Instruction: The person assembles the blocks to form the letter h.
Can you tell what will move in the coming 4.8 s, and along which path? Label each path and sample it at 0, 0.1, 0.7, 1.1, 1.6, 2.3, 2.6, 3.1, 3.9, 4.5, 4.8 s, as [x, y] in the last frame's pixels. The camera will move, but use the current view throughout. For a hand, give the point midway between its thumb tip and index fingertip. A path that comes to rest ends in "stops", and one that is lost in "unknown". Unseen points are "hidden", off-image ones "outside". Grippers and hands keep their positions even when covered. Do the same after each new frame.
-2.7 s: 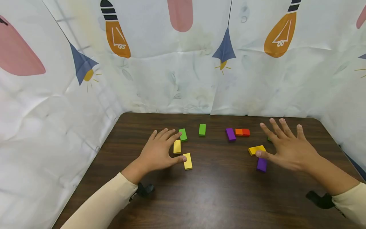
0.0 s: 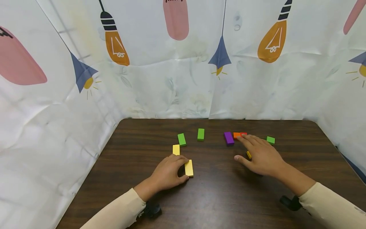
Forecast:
pale yellow rectangular block: [189, 168] [189, 168] [191, 175] [191, 180] [192, 188] [193, 191] stops
left hand: [183, 171] [183, 172] [185, 177] [185, 183] [185, 192] [186, 194] stops

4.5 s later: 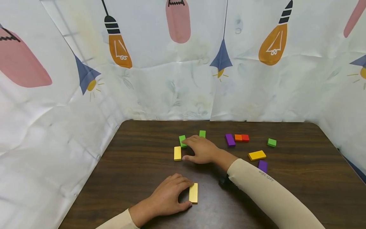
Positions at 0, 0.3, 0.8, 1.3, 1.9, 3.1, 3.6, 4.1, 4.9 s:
pale yellow rectangular block: [177, 153] [177, 153] [177, 153] [177, 153] [178, 154] [193, 153] [197, 161] [196, 169] [196, 173]
right hand: [176, 151] [175, 152] [173, 153] [172, 154] [172, 154] [188, 155] [192, 163] [191, 172] [190, 173]

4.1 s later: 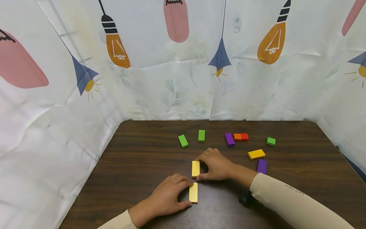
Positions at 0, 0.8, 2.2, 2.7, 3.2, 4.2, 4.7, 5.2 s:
right hand: [191, 172] [190, 172] [189, 173] [193, 155] [197, 142] [196, 137] stops

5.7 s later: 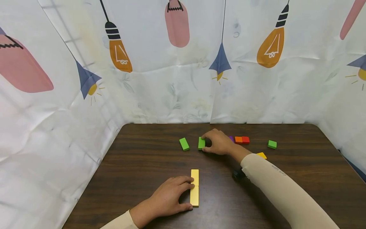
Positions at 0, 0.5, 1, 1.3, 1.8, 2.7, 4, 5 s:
green rectangular block: [201, 143] [199, 149] [198, 154] [197, 156] [195, 160] stops
right hand: [197, 145] [195, 151] [193, 156] [192, 159] [191, 162] [190, 164] [190, 164] [184, 146]

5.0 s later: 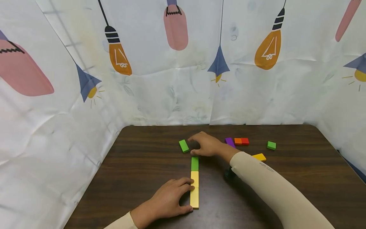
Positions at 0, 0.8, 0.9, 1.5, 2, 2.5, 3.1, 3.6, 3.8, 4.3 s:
green rectangular block: [184, 146] [184, 146] [184, 146] [185, 145] [193, 144] [195, 147] [195, 149] stops
right hand: [184, 148] [178, 146] [178, 146] [179, 147] [187, 146] [190, 149] [190, 151] stops

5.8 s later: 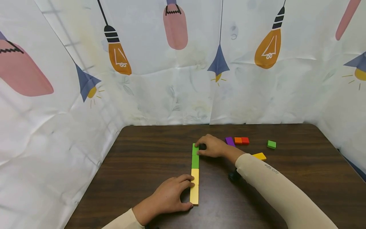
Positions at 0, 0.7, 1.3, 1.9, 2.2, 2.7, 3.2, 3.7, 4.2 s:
right hand: [190, 151] [202, 144] [216, 145] [236, 148] [242, 150] [250, 156] [257, 161] [260, 168] [258, 173]

